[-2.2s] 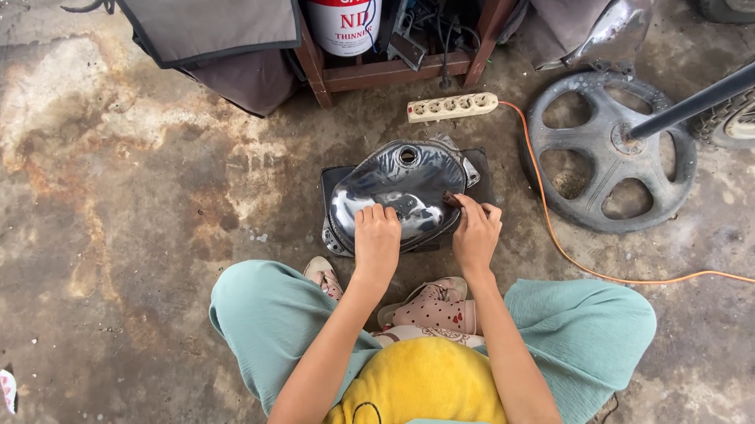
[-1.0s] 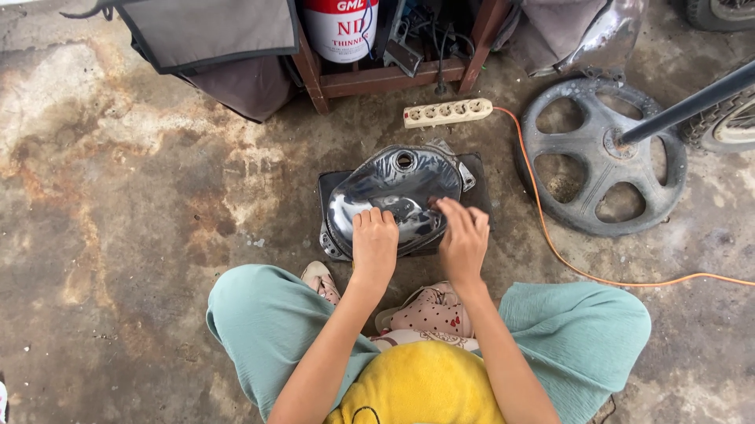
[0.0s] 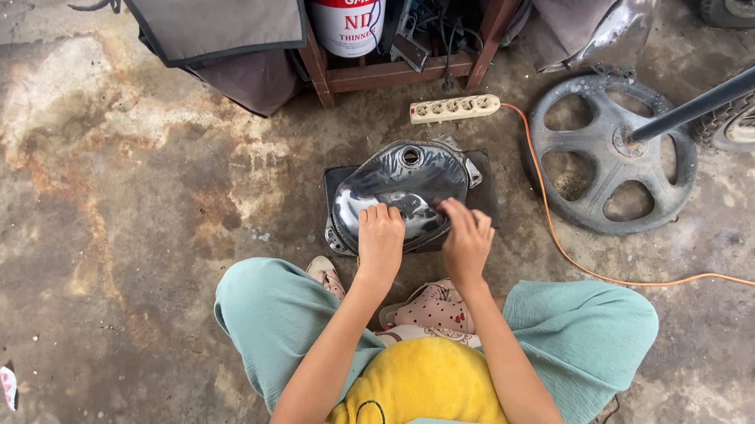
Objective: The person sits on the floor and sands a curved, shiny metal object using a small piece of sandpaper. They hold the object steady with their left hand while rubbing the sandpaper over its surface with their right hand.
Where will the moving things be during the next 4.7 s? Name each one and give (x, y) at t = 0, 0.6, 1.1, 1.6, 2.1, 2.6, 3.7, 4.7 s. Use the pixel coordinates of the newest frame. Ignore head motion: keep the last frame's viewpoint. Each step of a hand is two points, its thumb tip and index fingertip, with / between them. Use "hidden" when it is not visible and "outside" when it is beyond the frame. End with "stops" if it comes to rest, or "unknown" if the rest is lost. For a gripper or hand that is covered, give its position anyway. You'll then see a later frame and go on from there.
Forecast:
right hand: (456, 217)/(441, 203) (451, 226)/(436, 211) (455, 216)/(443, 201) (467, 212)/(457, 198) (456, 221)/(448, 204) (445, 223)/(431, 210) stops

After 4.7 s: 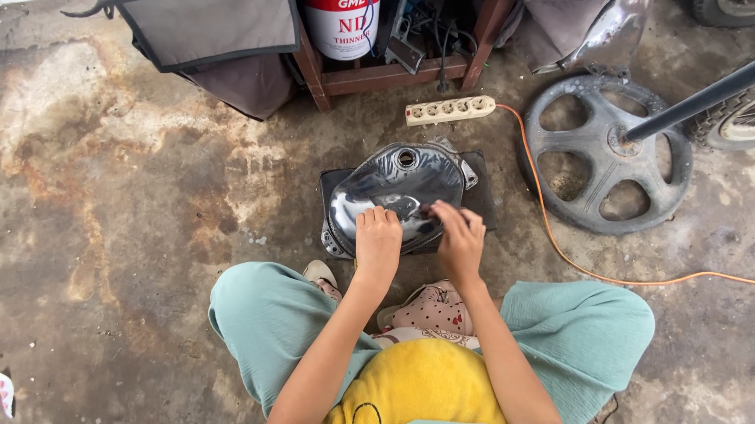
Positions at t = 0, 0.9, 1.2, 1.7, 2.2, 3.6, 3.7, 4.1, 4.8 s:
rolled brown sandpaper: (436, 211) (449, 202) (437, 211) (445, 200) (442, 211) (451, 204) (444, 213) stops
right hand: (447, 218)/(431, 207) (460, 211)/(448, 198) (448, 222)/(432, 208) (456, 211)/(443, 196) (449, 224)/(432, 208) (463, 217)/(449, 204) (448, 228)/(430, 215) stops

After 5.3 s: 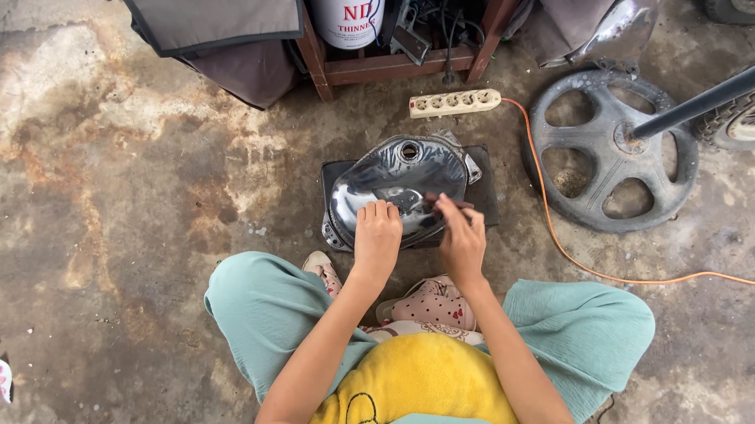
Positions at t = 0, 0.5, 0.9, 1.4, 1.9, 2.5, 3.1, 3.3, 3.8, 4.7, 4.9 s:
rolled brown sandpaper: (446, 201) (461, 194) (458, 193) (449, 204) (453, 205) (459, 201) (462, 203) (456, 206) (457, 203) (461, 199) (433, 202)
left hand: (388, 209)/(388, 211) (388, 209)/(387, 213) (387, 209)/(387, 213) (388, 210)/(389, 212) (387, 212)/(388, 214) (387, 210)/(387, 213) (387, 211)/(386, 214) (387, 212)/(387, 215) (387, 211)/(387, 214) (386, 209)/(390, 208) (414, 212)/(401, 186)
right hand: (449, 214)/(435, 201) (470, 207)/(463, 194) (467, 206)/(458, 192) (447, 219)/(432, 204) (456, 220)/(441, 205) (462, 216)/(450, 202) (468, 218)/(463, 203) (458, 221)/(444, 208) (459, 219)/(454, 203) (466, 217)/(462, 199) (440, 214)/(447, 195)

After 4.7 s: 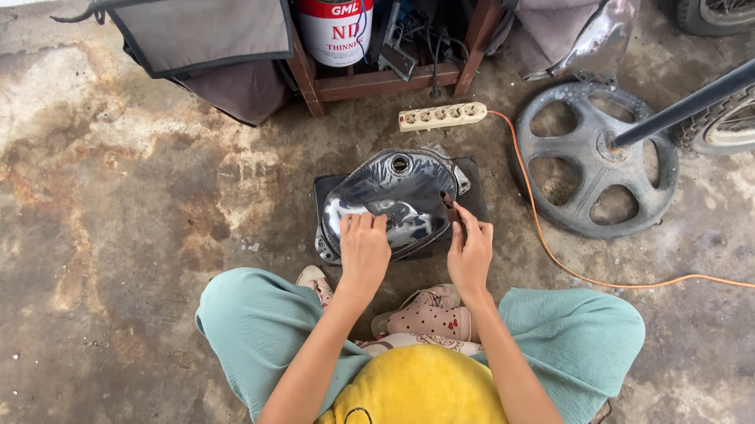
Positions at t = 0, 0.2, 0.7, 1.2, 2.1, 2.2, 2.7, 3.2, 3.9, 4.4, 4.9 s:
rolled brown sandpaper: (453, 208) (425, 212) (389, 235) (365, 241) (373, 247) (371, 246) (404, 218) (440, 214) (430, 215) (450, 214) (442, 220)
left hand: (380, 220)/(384, 220) (407, 222)/(393, 198) (388, 248)/(385, 233) (367, 258)/(361, 240) (376, 261)/(368, 245) (374, 260)/(366, 244) (409, 233)/(395, 221) (409, 235)/(406, 222) (378, 239)/(389, 218) (379, 236)/(388, 219) (381, 234)/(391, 220)
right hand: (458, 226)/(454, 209) (433, 224)/(438, 205) (410, 225)/(404, 217) (351, 277)/(344, 293) (341, 293)/(334, 290) (345, 293)/(337, 290) (445, 228)/(417, 222) (440, 222)/(446, 205) (437, 222)/(438, 210) (455, 215)/(461, 213) (434, 228)/(441, 215)

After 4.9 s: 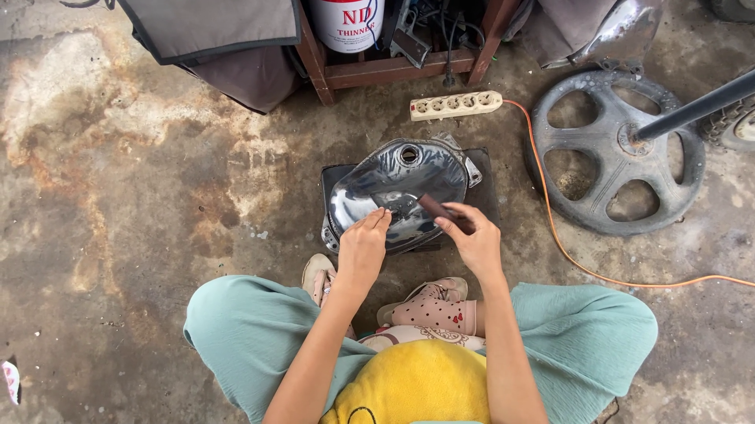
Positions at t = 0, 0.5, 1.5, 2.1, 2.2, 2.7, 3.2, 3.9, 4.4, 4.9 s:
rolled brown sandpaper: (444, 213) (437, 210) (464, 204) (425, 217) (426, 215) (443, 209) (464, 206) (440, 211) (433, 212) (433, 212)
right hand: (435, 221)/(443, 207) (435, 213)/(434, 201) (457, 205)/(464, 199) (422, 218)/(425, 210) (417, 219)/(421, 212) (436, 209)/(441, 203) (457, 208)/(463, 201) (432, 214)/(437, 206) stops

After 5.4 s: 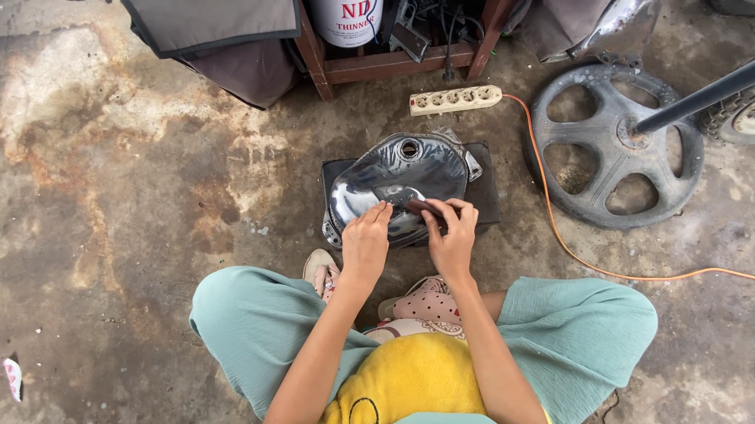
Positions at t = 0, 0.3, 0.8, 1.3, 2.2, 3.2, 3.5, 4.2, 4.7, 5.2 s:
rolled brown sandpaper: (428, 208) (454, 204) (459, 204) (457, 205) (465, 202) (447, 204) (458, 201) (432, 212) (419, 215) (423, 208)
right hand: (422, 210)/(426, 202) (450, 204)/(455, 197) (453, 205)/(459, 197) (451, 205)/(457, 198) (460, 203)/(466, 196) (443, 206)/(448, 197) (451, 202)/(462, 197) (423, 211)/(436, 207) (413, 215)/(424, 210) (416, 208)/(429, 204)

